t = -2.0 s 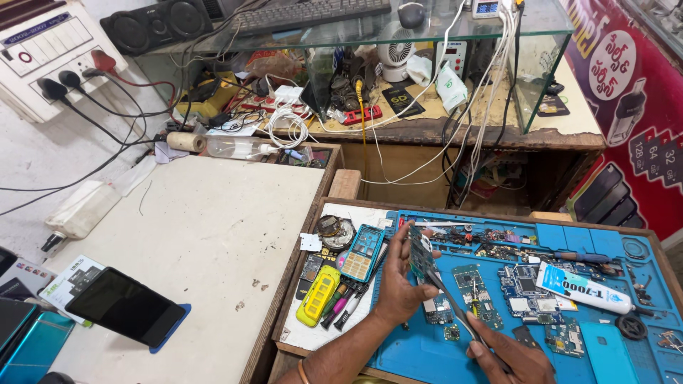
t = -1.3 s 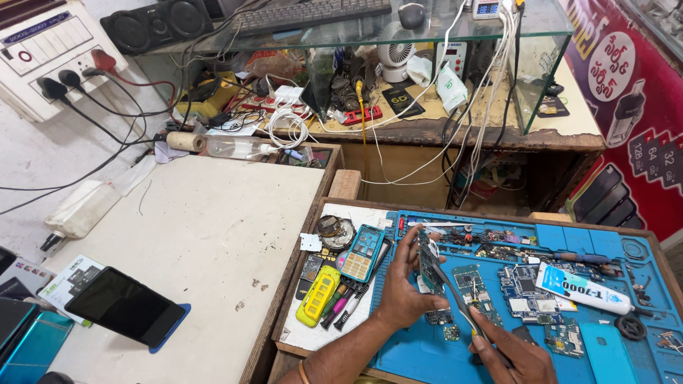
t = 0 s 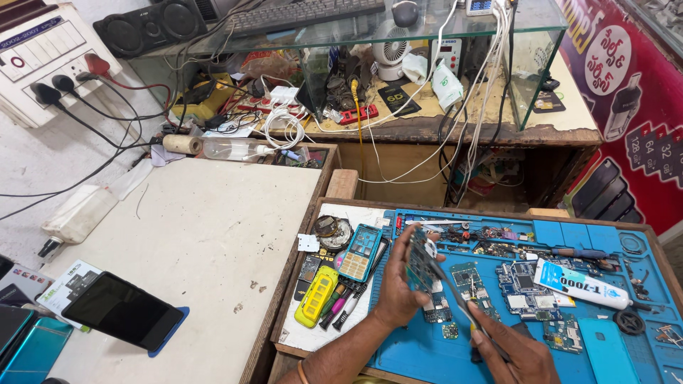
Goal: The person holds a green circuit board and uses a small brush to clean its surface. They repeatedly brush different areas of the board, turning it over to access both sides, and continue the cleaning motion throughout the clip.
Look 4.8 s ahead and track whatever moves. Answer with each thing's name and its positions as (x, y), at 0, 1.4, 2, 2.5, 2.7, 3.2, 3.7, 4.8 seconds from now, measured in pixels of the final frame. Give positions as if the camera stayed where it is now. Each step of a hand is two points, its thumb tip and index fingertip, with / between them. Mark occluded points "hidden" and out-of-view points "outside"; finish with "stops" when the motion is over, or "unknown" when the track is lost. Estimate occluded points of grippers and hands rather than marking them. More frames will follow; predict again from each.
green circuit board: (422, 263) (415, 252) (431, 273) (446, 291) (438, 276) (429, 264) (442, 272) (427, 282)
grey and white toothbrush: (464, 305) (460, 315) (468, 300) (478, 300) (472, 300) (469, 303) (467, 312) (474, 307)
left hand: (421, 303)/(416, 225) (415, 287)/(411, 220) (430, 311)/(430, 229) (446, 331)/(450, 238) (434, 315)/(436, 232) (378, 252)/(461, 253) (397, 265)/(468, 261) (395, 253)/(420, 272)
right hand: (476, 335)/(475, 305) (475, 341)/(472, 313) (481, 331)/(481, 302) (487, 326)/(489, 298) (483, 331)/(483, 300) (482, 333)/(483, 301) (478, 342)/(478, 309) (488, 333)/(484, 298)

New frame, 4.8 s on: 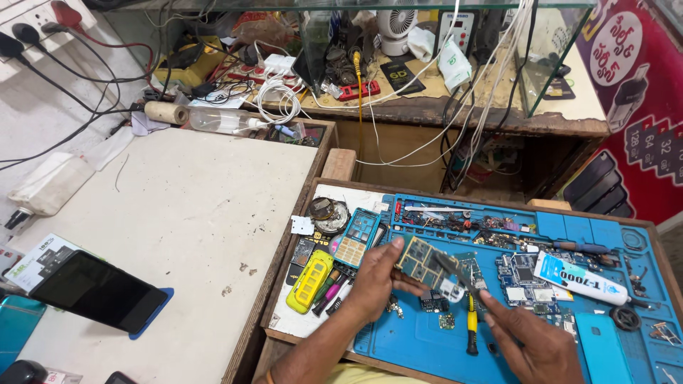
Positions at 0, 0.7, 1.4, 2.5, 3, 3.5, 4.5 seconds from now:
grey and white toothbrush: (475, 295) (465, 296) stops
left hand: (397, 238)/(422, 258) (395, 245)/(420, 264) (405, 251)/(425, 264) stops
right hand: (488, 322)/(486, 287) (475, 325)/(471, 290) (472, 323)/(470, 289) stops

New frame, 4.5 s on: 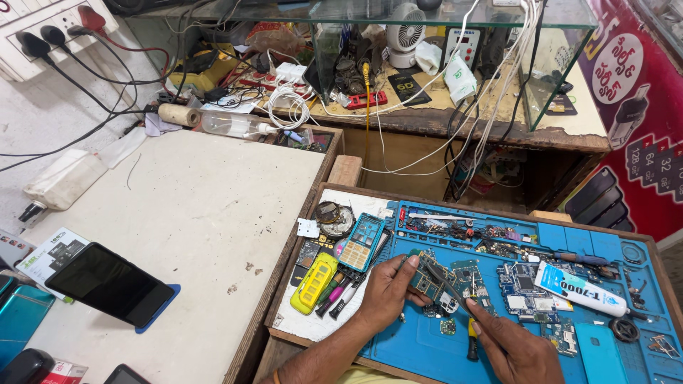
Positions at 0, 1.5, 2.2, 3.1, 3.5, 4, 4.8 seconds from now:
green circuit board: (437, 282) (429, 275) (429, 279) (432, 273) (431, 273) (432, 272) (447, 270)
left hand: (413, 259)/(429, 273) (412, 259)/(424, 270) (413, 258)/(424, 268) (410, 255)/(421, 264) (412, 257)/(423, 263) (412, 256)/(424, 262) (416, 260)/(435, 249)

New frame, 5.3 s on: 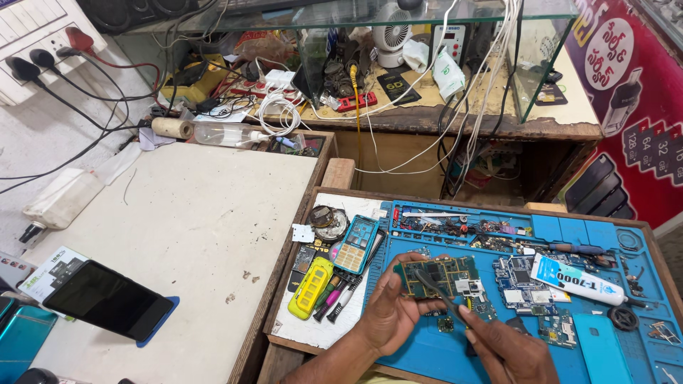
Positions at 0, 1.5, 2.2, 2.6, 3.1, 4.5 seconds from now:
green circuit board: (440, 279) (472, 295) (469, 330) (469, 341) (435, 299) (413, 276)
grey and white toothbrush: (457, 310) (526, 272) (491, 279) (487, 283) (481, 286) (464, 301)
left hand: (392, 274)/(421, 261) (439, 290)/(464, 279) (453, 383)/(467, 289) outside/(473, 291) (429, 344)/(437, 254) (395, 289)/(415, 243)
right hand: (471, 336)/(466, 306) (515, 305)/(514, 294) (497, 315)/(492, 304) (490, 322)/(485, 309) (482, 324)/(477, 310) (478, 325)/(475, 296)

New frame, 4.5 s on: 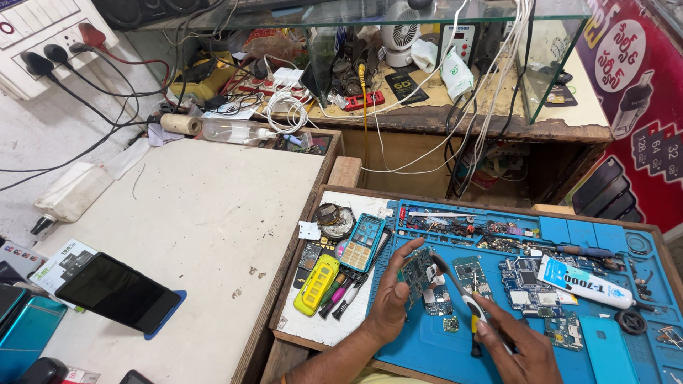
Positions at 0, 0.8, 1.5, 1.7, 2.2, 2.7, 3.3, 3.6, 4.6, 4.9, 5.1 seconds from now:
green circuit board: (419, 275) (422, 279) (434, 286) (427, 283) (424, 276) stops
grey and white toothbrush: (470, 302) (459, 307) (460, 305) (456, 311) stops
left hand: (401, 288)/(421, 242) (401, 300)/(424, 245) (447, 336)/(418, 238) (442, 322)/(406, 234) (437, 306)/(402, 233) (437, 306)/(403, 235) stops
right hand: (483, 326)/(481, 297) (478, 335)/(473, 306) (475, 334)/(473, 307) (468, 336)/(466, 307) (470, 340)/(467, 312) (469, 338)/(466, 311) stops

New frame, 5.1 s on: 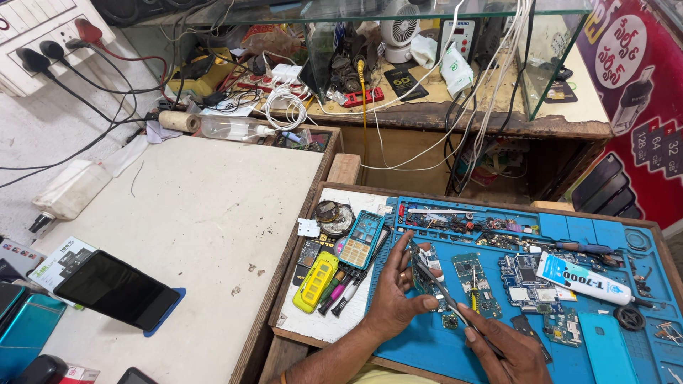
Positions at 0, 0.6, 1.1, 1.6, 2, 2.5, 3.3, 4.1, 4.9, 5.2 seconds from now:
grey and white toothbrush: (452, 305) (453, 305) (453, 304) (456, 300) (453, 307) (453, 314) (451, 315) (449, 317) (466, 297) (466, 296)
left hand: (433, 300)/(408, 233) (435, 301)/(407, 234) (434, 301)/(408, 233) (400, 301)/(416, 235) (399, 300)/(423, 239) (419, 314)/(421, 235) (429, 311)/(411, 230) (415, 292)/(404, 229) (392, 297)/(438, 246) (396, 297)/(438, 247)
right hand: (468, 332)/(466, 303) (468, 331)/(465, 302) (466, 331)/(464, 301) (467, 328)/(465, 299) (467, 335)/(464, 304) (467, 340)/(462, 312) (467, 340)/(462, 312) (467, 343)/(461, 316) (476, 323)/(474, 294) (477, 324)/(473, 295)

